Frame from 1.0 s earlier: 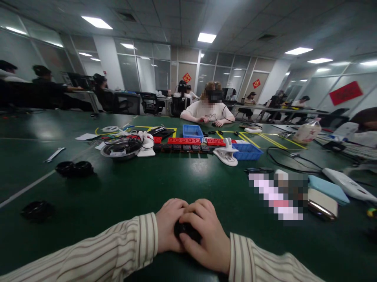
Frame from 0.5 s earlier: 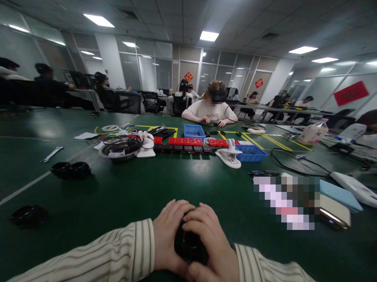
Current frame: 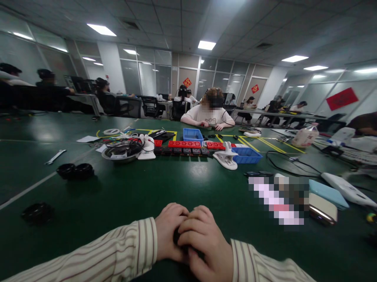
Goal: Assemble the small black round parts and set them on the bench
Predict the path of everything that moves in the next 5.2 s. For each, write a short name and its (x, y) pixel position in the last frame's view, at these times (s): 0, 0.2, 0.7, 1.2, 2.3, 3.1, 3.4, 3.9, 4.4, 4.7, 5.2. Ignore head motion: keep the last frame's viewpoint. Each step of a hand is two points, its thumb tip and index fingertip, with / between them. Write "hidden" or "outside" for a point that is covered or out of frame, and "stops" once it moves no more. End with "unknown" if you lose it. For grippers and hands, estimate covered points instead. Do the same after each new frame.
black round threaded plastic part: (184, 241) (179, 236) (188, 237) (186, 251) (186, 242) (178, 252) (186, 243) (188, 242) (175, 248) (187, 247) (175, 245)
left hand: (188, 259)/(189, 234) (188, 261)/(190, 234) (193, 264)/(192, 228) (190, 265)/(197, 221) (186, 269)/(196, 212) (190, 272)/(195, 222) (189, 265)/(189, 230) (191, 264)/(191, 220) (187, 271)/(194, 236) (191, 281)/(197, 216) (187, 270)/(190, 239)
right hand: (189, 252)/(180, 251) (182, 267)/(183, 272) (177, 252)/(183, 228) (189, 266)/(176, 254) (185, 260)/(179, 223) (181, 265)/(170, 258) (174, 259)/(182, 233) (178, 263)/(181, 225) (174, 259)/(172, 263) (183, 271)/(182, 224) (188, 264)/(176, 262)

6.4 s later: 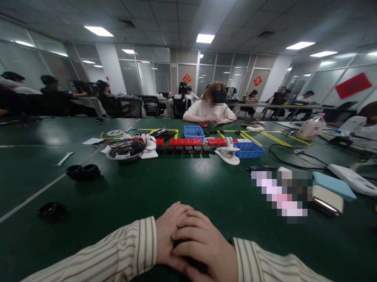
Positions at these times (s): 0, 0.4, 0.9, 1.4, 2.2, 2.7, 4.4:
black round threaded plastic part: (187, 255) (189, 241) (180, 246) (187, 244) (188, 242) (184, 250) (178, 247)
left hand: (192, 271)/(199, 225) (195, 268)/(195, 224) (188, 267)/(198, 233) (190, 266)/(196, 230) (189, 264)/(196, 230) (193, 271)/(198, 222) (189, 275)/(191, 244)
right hand: (185, 271)/(172, 262) (177, 262)/(181, 229) (191, 267)/(174, 263) (182, 254)/(181, 236) (183, 251)/(180, 235) (192, 267)/(175, 259) (187, 279)/(179, 276)

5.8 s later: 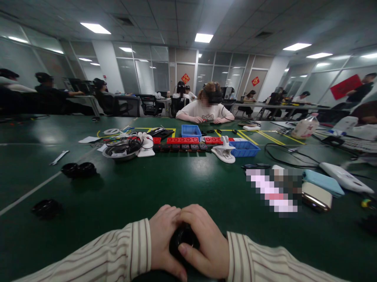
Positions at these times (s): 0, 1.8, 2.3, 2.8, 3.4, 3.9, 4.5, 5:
black round threaded plastic part: (184, 241) (185, 241) (183, 250) (185, 245) (182, 247) (185, 242) (182, 254) (183, 239)
right hand: (182, 250)/(175, 226) (180, 262)/(175, 233) (183, 252)/(173, 250) (184, 266)/(171, 228) (175, 252)/(172, 245) (173, 276)/(179, 228) (183, 266)/(170, 255) (174, 250)/(176, 233)

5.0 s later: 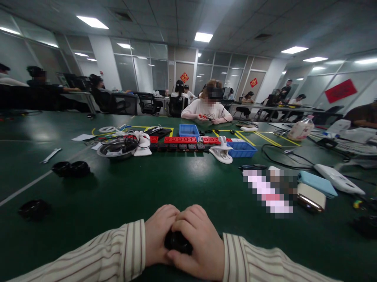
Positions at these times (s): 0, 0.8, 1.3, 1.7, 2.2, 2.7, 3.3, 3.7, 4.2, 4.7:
black round threaded plastic part: (178, 241) (180, 240) (168, 242) (180, 237) (174, 241) (179, 243) (167, 247) (177, 252) (171, 245) (177, 249)
left hand: (181, 258)/(183, 233) (187, 253)/(183, 228) (184, 263)/(181, 233) (181, 260)/(184, 222) (177, 255)/(178, 237) (185, 263)/(180, 232) (182, 272)/(186, 239) (186, 259)/(182, 239) (179, 271)/(184, 234) (185, 264)/(185, 232)
right hand: (169, 254)/(171, 235) (167, 257)/(175, 222) (173, 255)/(170, 258) (176, 250)/(175, 214) (175, 241)/(168, 237) (165, 265)/(171, 233) (165, 277)/(163, 277) (169, 274)/(170, 244) (172, 276)/(170, 269) (161, 267)/(170, 238)

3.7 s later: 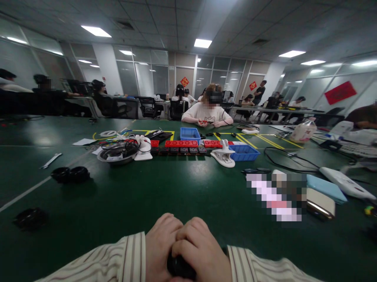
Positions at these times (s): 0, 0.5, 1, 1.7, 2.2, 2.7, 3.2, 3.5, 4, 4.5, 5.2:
black round threaded plastic part: (180, 266) (173, 258) (179, 262) (183, 261) (170, 254) (181, 259) (172, 253) (183, 253) (171, 253) (181, 254) (183, 257)
left hand: (189, 274)/(185, 251) outside/(187, 245) (188, 279)/(188, 243) outside/(190, 229) outside/(189, 248) outside/(186, 245) (184, 278)/(185, 245) outside/(183, 242) (188, 274)/(182, 250) (184, 275)/(183, 244) outside/(189, 232)
right hand: outside/(172, 257) outside outside/(172, 250) outside/(173, 245) outside/(169, 275) outside/(175, 248) outside/(169, 277) (171, 275)/(181, 244) (173, 281)/(165, 269) (169, 271)/(178, 245) (179, 275)/(170, 244)

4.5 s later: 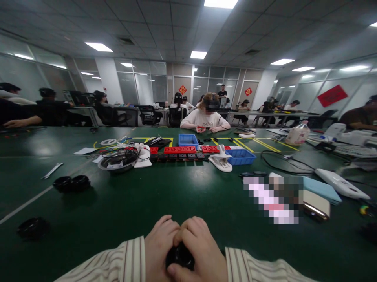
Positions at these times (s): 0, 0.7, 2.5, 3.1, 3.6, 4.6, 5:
black round threaded plastic part: (180, 258) (181, 260) (178, 260) (169, 262) (179, 263) (174, 260) (177, 260)
left hand: (183, 280)/(182, 249) outside/(187, 237) unknown
right hand: (166, 272)/(176, 249) (175, 274)/(168, 247) outside/(170, 246) (173, 281)/outside (172, 281)/(176, 251) (175, 263)/(172, 253) (180, 255)/(170, 250)

